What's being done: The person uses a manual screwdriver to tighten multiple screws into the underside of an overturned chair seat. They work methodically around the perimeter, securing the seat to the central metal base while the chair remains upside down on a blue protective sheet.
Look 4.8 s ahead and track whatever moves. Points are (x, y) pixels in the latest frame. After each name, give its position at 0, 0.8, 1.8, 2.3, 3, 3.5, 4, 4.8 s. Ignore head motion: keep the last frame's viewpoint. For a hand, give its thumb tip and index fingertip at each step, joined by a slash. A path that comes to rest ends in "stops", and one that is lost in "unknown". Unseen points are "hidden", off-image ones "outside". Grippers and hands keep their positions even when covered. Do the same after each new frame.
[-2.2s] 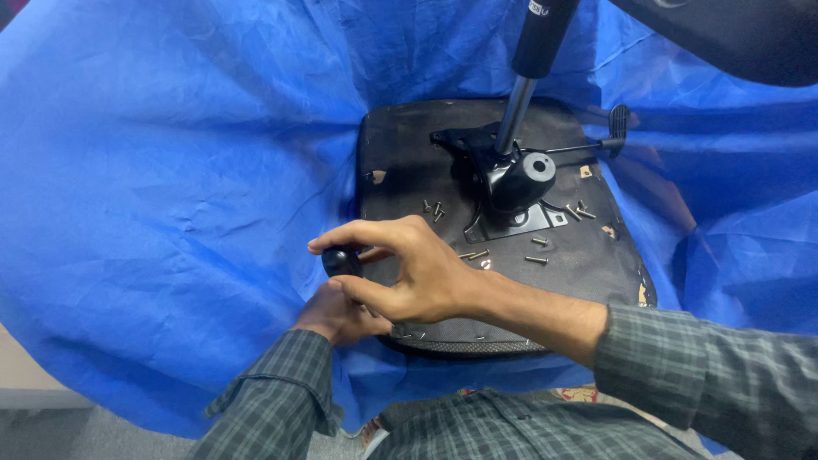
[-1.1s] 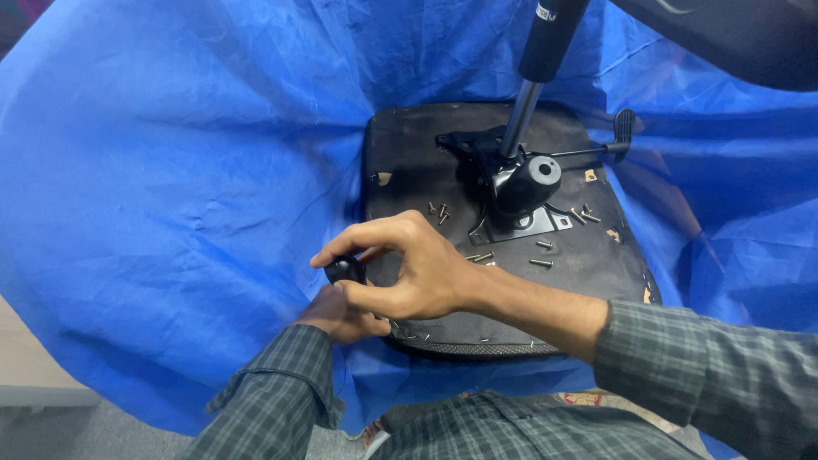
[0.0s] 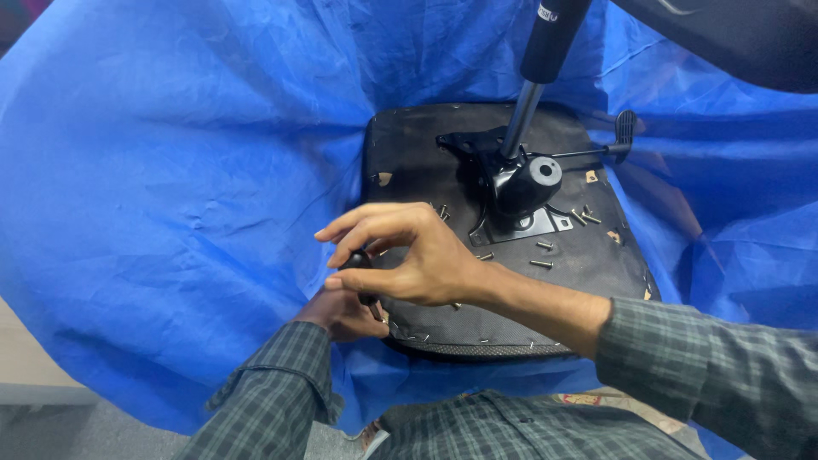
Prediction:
black-handled screwdriver: (359, 266) (359, 275) (345, 266) (342, 260) (354, 259) (357, 255) (356, 255) (363, 253)
left hand: (383, 327)/(383, 305) (380, 326)/(367, 324) (388, 326)/(376, 311) (377, 327)/(368, 319) (377, 335)/(370, 321) (377, 331)/(371, 319) stops
right hand: (340, 286)/(336, 264) (354, 255)/(330, 243) (340, 287)/(316, 242) (337, 278)/(311, 236) (348, 282)/(324, 240) (344, 271)/(332, 242) (343, 277)/(329, 248) (350, 273)/(326, 220)

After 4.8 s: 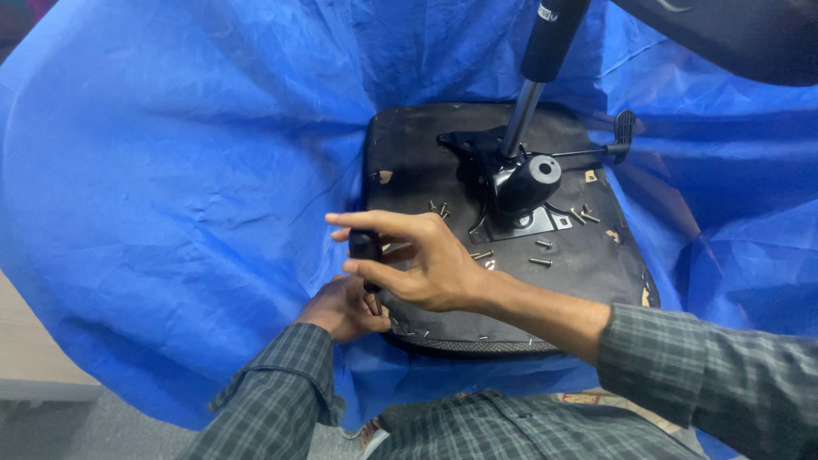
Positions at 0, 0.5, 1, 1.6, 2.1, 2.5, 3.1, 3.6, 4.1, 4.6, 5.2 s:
black-handled screwdriver: (367, 252) (409, 281) (403, 296) (407, 295) (410, 301) (410, 303) (412, 299) (412, 300) (411, 301) (411, 302) (397, 238)
left hand: (383, 325)/(371, 314) (383, 317)/(370, 316) (386, 324)/(372, 316) (397, 321)/(373, 319) (397, 324)/(366, 291) (399, 323)/(364, 300) (393, 329)/(369, 296) (393, 331)/(367, 294) (399, 328)/(367, 299) (388, 325)/(365, 298) (374, 336)/(376, 321)
right hand: (354, 271)/(331, 219) (407, 309)/(406, 304) (392, 329)/(403, 320) (397, 327)/(399, 317) (404, 331)/(402, 320) (404, 330)/(401, 319) (398, 339)/(402, 321) (400, 340)/(403, 323) (404, 338)/(403, 323) (402, 332)/(395, 319) (379, 250)/(375, 211)

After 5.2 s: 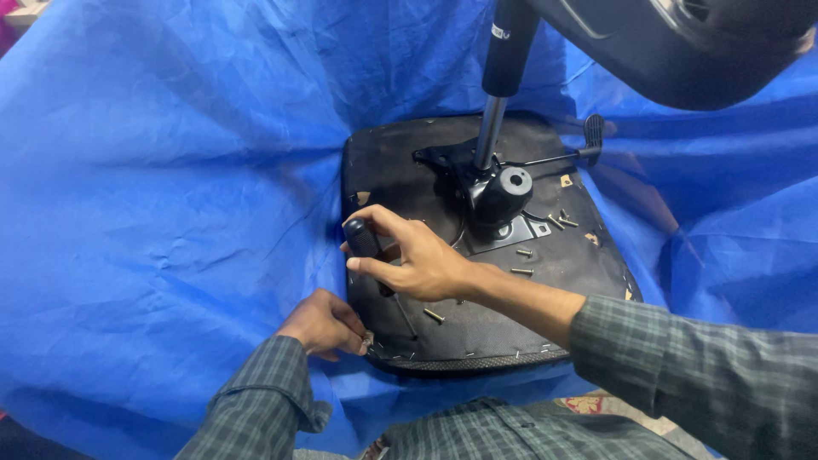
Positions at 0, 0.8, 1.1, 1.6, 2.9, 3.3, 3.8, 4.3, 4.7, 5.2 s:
black-handled screwdriver: (372, 254) (359, 274) (359, 264) (350, 274) (326, 293) (324, 295) (323, 289) (323, 287) (321, 293) (329, 282)
right hand: (355, 267)/(349, 229) (347, 298)/(341, 246) (347, 285)/(343, 233) (338, 296)/(329, 240) (326, 317)/(292, 259) (318, 320)/(286, 295) (319, 309)/(274, 277) (312, 312)/(282, 280) (316, 319)/(288, 263) (320, 307)/(298, 258)

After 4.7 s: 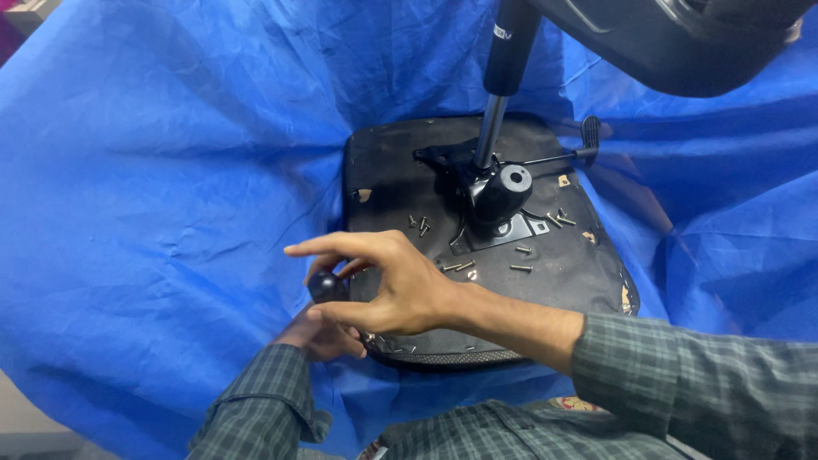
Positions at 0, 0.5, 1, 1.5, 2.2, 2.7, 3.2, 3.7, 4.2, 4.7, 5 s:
black-handled screwdriver: (330, 290) (337, 280) (341, 272) (341, 278) (352, 267) (357, 282) (349, 267) (348, 270) (387, 264) (387, 318) (382, 321)
left hand: (362, 353)/(367, 335) (363, 354)/(367, 331) (360, 352)/(358, 337) (367, 341)/(359, 324) (351, 350)/(357, 322) (357, 345)/(360, 331) (372, 342)/(365, 335) (367, 341)/(360, 337) (367, 340)/(363, 331) (361, 334)/(361, 336) (366, 331)/(355, 340)
right hand: (324, 315)/(297, 259) (328, 304)/(307, 255) (334, 287)/(313, 241) (339, 294)/(311, 256) (341, 287)/(332, 259) (345, 276)/(335, 246) (338, 281)/(321, 240) (342, 253)/(324, 228) (363, 278)/(362, 267) (372, 344)/(379, 329) (373, 340)/(374, 332)

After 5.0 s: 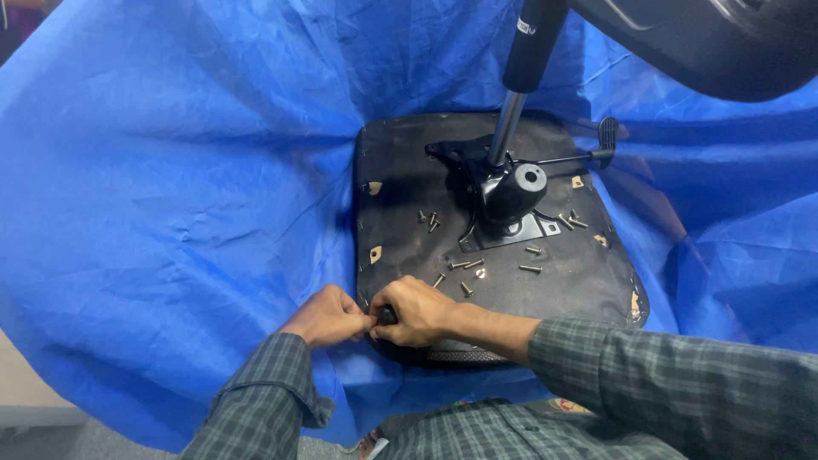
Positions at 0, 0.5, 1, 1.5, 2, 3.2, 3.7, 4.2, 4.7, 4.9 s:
black-handled screwdriver: (386, 316) (396, 313) (401, 313) (398, 313) (400, 308) (401, 307) (404, 304) (396, 279) (405, 253) (389, 255)
left hand: (369, 325)/(357, 334) (381, 333)/(359, 326) (394, 337)/(366, 306) (379, 334)/(360, 319) (370, 337)/(372, 323) (384, 341)/(371, 309) (391, 326)/(370, 313) (373, 328)/(371, 318) (368, 319)/(364, 327) (360, 310)/(365, 325)
right hand: (376, 334)/(377, 326) (385, 335)/(386, 323) (403, 349)/(381, 311) (399, 348)/(380, 315) (395, 334)/(384, 316) (394, 336)/(390, 318) (397, 326)/(390, 313) (394, 299)/(374, 272) (369, 225)/(377, 212) (371, 219)/(381, 210)

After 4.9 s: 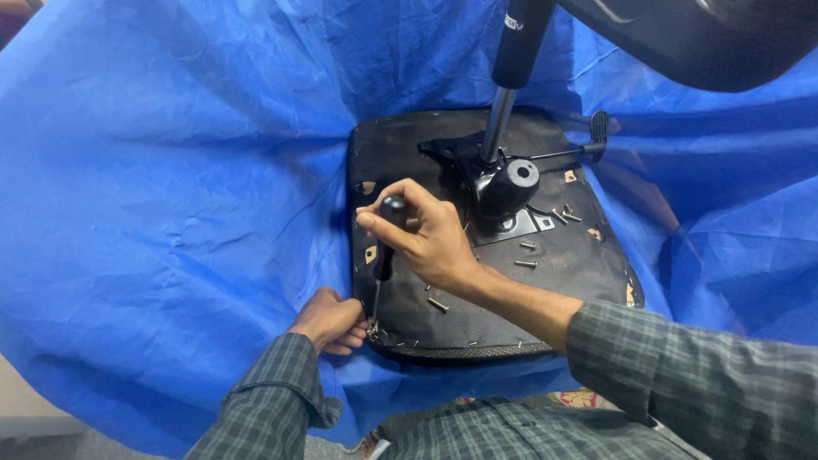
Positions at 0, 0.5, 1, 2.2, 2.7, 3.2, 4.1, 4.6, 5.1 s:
black-handled screwdriver: (386, 253) (381, 266) (369, 270) (372, 271) (364, 268) (365, 278) (372, 275) (377, 274) (381, 274)
right hand: (368, 218)/(377, 209) (353, 267)/(364, 238) (354, 279)/(335, 232) (352, 290)/(330, 253) (354, 295)/(337, 236) (353, 309)/(334, 258) (358, 303)/(338, 245) (375, 289)/(347, 259) (383, 264)/(372, 254)

